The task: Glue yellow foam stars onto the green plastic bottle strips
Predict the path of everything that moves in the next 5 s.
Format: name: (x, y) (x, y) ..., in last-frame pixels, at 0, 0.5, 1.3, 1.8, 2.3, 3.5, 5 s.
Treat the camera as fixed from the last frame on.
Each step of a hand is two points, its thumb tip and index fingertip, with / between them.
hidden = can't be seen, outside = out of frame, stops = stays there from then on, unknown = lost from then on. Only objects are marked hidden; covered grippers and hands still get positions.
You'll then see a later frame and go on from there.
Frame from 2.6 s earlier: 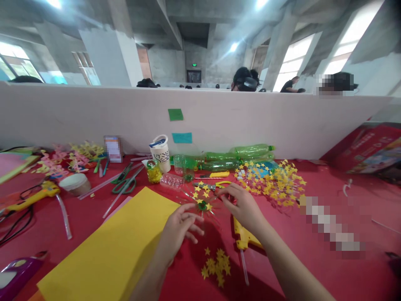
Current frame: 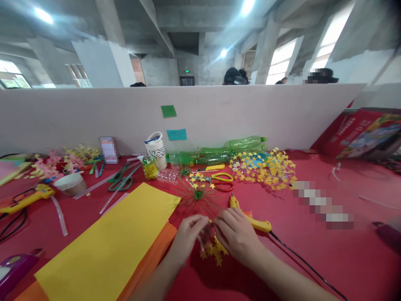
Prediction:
yellow hot glue gun: (244, 217) (244, 217) (238, 215) (230, 218) (226, 220) stops
yellow foam star: (211, 222) (208, 220) (202, 213) (195, 208) stops
left hand: (209, 218)/(211, 230) (210, 223)/(209, 230) (202, 215)/(201, 223) (195, 209)/(195, 213) stops
right hand: (216, 226)/(213, 227) (216, 229)/(209, 225) (257, 225)/(248, 219) (228, 227)/(227, 222) (222, 229)/(219, 224) (221, 228)/(222, 235) (221, 229)/(228, 238)

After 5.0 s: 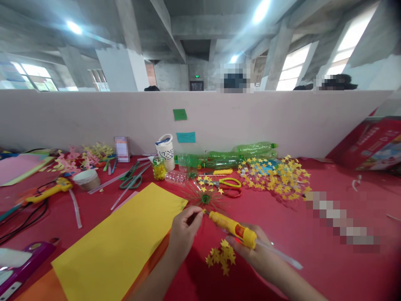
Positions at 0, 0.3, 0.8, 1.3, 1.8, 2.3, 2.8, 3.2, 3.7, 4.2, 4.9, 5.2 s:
yellow hot glue gun: (234, 228) (253, 202) (251, 217) stops
yellow foam star: (204, 211) (202, 209) (208, 216) (208, 223) (216, 198) (210, 202) stops
left hand: (203, 213)/(204, 215) (202, 212)/(202, 217) (206, 219)/(206, 225) (205, 225)/(205, 229) (204, 214)/(208, 210) (209, 207)/(210, 199) (210, 209)/(212, 202) (211, 208)/(214, 202) (211, 208)/(213, 202) (210, 209)/(213, 202) (210, 211)/(211, 202) (211, 213)/(212, 202)
right hand: (229, 236)/(236, 246) (252, 214)/(253, 214) (238, 222)/(232, 218) (214, 223)/(211, 224) (220, 201)/(220, 204) (216, 205)/(215, 205) (216, 207)/(214, 207) (217, 206)/(215, 206) (216, 205)/(214, 205) (214, 205)/(213, 204) stops

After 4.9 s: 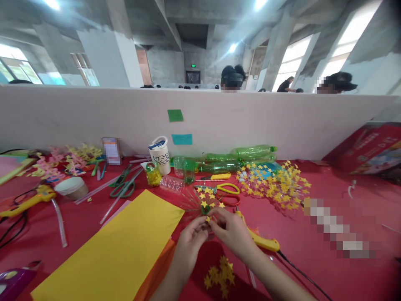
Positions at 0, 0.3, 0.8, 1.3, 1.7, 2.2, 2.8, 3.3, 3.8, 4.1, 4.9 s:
yellow foam star: (209, 219) (209, 220) (208, 219) (208, 219) (207, 217) (206, 213) (204, 208) (201, 209) (200, 207) (202, 207) hidden
left hand: (209, 229)/(210, 217) (210, 232)/(211, 218) (210, 232)/(211, 219) (208, 232)/(211, 219) (209, 232)/(212, 219) (207, 228)/(205, 212) (200, 219)/(191, 201) (184, 207)/(180, 214) (169, 194)/(161, 191) (180, 205)/(177, 198) (187, 218)/(180, 195)
right hand: (213, 221)/(209, 218) (213, 221)/(209, 218) (212, 221)/(208, 218) (212, 221)/(208, 218) (211, 221)/(209, 220) (212, 220)/(208, 212) (227, 206)/(222, 204) (237, 197)/(233, 196) (234, 204)/(228, 194) (236, 209)/(229, 205) (236, 215)/(231, 214)

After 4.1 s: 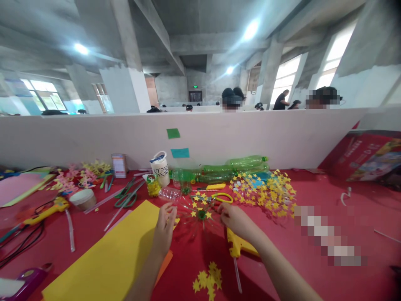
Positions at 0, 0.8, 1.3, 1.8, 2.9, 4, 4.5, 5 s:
yellow hot glue gun: (236, 242) (236, 242) (236, 242) (236, 242) (236, 242) (243, 221) (225, 250) (226, 248)
yellow foam star: hidden hidden hidden hidden (209, 241) (200, 234) (198, 234) (198, 231)
left hand: (174, 211)/(172, 205) (181, 224)/(175, 203) (174, 216)/(170, 204) (178, 220)/(182, 225) (209, 241)/(211, 252) (199, 236)/(200, 242) stops
right hand: (225, 216)/(218, 212) (224, 221)/(221, 221) (220, 229)/(217, 229) (206, 282)/(207, 278) (217, 248)/(212, 243) (252, 237)/(248, 228) (222, 260)/(226, 262) (221, 256)/(221, 256)

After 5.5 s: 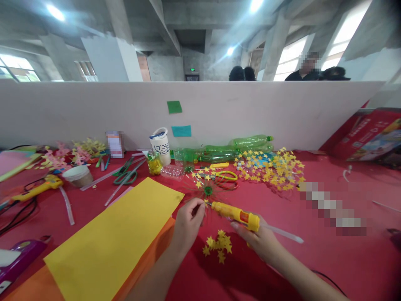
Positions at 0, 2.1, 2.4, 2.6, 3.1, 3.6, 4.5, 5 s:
yellow hot glue gun: (237, 215) (237, 216) (247, 206) (253, 201) (244, 213) stops
yellow foam star: (206, 202) (206, 202) (208, 203) (208, 203) (211, 206) (219, 218) (217, 186) (215, 183)
left hand: (205, 205)/(207, 210) (204, 205)/(207, 209) (205, 208)/(208, 210) (205, 206)/(208, 210) (209, 207)/(210, 215) (216, 220)/(216, 226) (216, 201)/(210, 185) (212, 193)/(213, 192)

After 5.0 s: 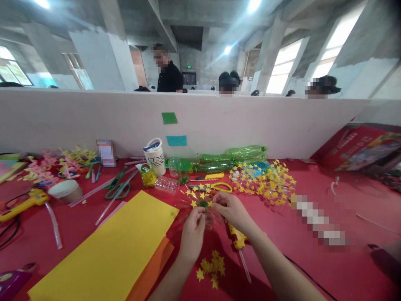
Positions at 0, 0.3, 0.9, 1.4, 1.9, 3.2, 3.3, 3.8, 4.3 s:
yellow foam star: (210, 204) (207, 210) (206, 208) (205, 212) (204, 211) (198, 202) (198, 203) (195, 202) hidden
left hand: (207, 214)/(208, 211) (206, 214)/(207, 212) (206, 215)/(206, 211) (206, 216)/(206, 213) (207, 215)/(207, 212) (203, 216)/(204, 211) (202, 216)/(203, 214) (174, 209)/(171, 198) (174, 209)/(172, 206)
right hand: (214, 205)/(215, 206) (211, 211)/(211, 211) (212, 209)/(210, 210) (211, 212)/(209, 214) (211, 212)/(209, 213) (215, 201)/(217, 207) (218, 199)/(219, 205) (223, 201)/(223, 204) (210, 215)/(207, 209)

